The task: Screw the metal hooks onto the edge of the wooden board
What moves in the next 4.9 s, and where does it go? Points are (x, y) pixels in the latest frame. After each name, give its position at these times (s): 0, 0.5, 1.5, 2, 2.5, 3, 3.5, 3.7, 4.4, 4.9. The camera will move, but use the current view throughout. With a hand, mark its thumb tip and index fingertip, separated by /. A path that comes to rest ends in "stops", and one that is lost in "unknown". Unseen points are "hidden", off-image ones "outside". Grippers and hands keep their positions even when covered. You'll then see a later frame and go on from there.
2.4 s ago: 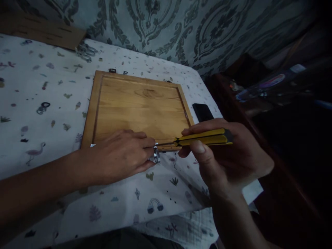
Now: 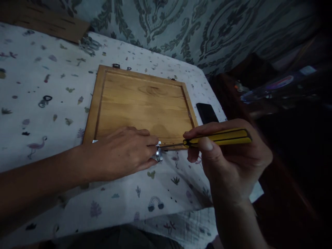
yellow and black screwdriver: (209, 140) (207, 141) (202, 134) (199, 133) (227, 143) (206, 137) (203, 140) stops
right hand: (195, 138)/(201, 134) (183, 145)/(195, 141) (176, 146)/(176, 133) (175, 146)/(175, 140) (210, 144)/(211, 106) (221, 141)/(212, 124) (205, 143)/(202, 124) (200, 145)/(203, 133) (189, 148)/(193, 133) (191, 142)/(197, 131)

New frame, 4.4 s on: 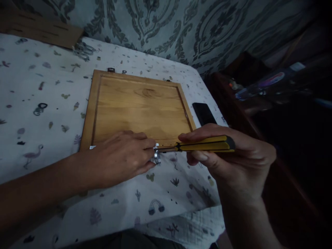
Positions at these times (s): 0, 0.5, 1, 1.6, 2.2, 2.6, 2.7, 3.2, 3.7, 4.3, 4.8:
yellow and black screwdriver: (199, 145) (199, 143) (203, 140) (200, 141) (203, 152) (211, 148) (205, 146) (197, 138) (197, 137) (214, 141) (203, 139)
right hand: (185, 151)/(188, 136) (186, 145)/(192, 134) (192, 139)/(194, 130) (189, 143)/(191, 132) (184, 152)/(202, 147) (190, 151)/(209, 140) (189, 147)/(204, 138) (183, 140)/(189, 132) (178, 143)/(184, 134) (195, 141)/(200, 137) (185, 138)/(190, 136)

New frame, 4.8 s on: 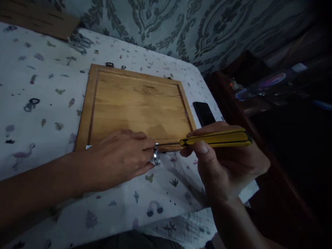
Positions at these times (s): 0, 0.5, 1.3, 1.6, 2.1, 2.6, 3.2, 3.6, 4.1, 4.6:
yellow and black screwdriver: (207, 140) (202, 141) (201, 142) (201, 144) (222, 140) (207, 142) (208, 150) (208, 149) (203, 145) (202, 147)
right hand: (188, 139)/(193, 137) (182, 143)/(189, 135) (174, 146)/(182, 142) (168, 147)/(184, 147) (198, 140)/(202, 131) (188, 145)/(193, 136) (181, 152)/(191, 141) (190, 153)/(190, 140) (180, 152)/(182, 138) (172, 150)/(178, 153)

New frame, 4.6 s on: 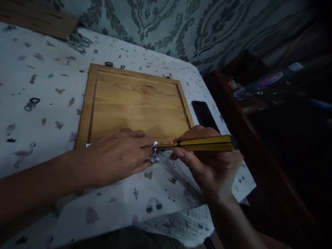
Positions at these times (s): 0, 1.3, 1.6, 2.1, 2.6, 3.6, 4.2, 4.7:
yellow and black screwdriver: (199, 144) (186, 132) (194, 126) hidden hidden hidden hidden (216, 119)
left hand: (153, 161)/(149, 156) (155, 156)/(155, 151) (225, 141)/(216, 114) (220, 137)/(202, 147) (220, 140)/(206, 155) (218, 134)/(212, 149) (228, 141)/(220, 154) (235, 126)/(223, 136)
right hand: (170, 147)/(176, 150) (167, 140)/(162, 149) (168, 142)/(166, 156) (164, 148)/(170, 159) (171, 149)/(167, 156) (157, 158)/(159, 156) (156, 159)/(157, 161) (156, 159)/(155, 158)

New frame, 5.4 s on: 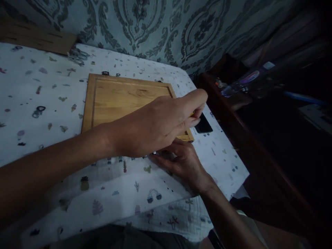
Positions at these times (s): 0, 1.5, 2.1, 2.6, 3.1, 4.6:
left hand: (196, 121)/(191, 128) (212, 104)/(214, 103) (233, 93)/(208, 108) (225, 93)/(210, 108) (217, 100)/(216, 108) (216, 85)/(207, 101)

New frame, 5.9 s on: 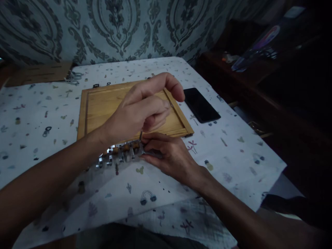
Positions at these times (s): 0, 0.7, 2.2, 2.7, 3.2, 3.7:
yellow and black screwdriver: (142, 131) (143, 133) hidden hidden (162, 131) (149, 124)
left hand: (166, 106)/(179, 100) (166, 111)/(182, 110) (146, 91)/(153, 91) (147, 98)/(159, 97) (147, 106)/(157, 96) (151, 107)/(163, 95)

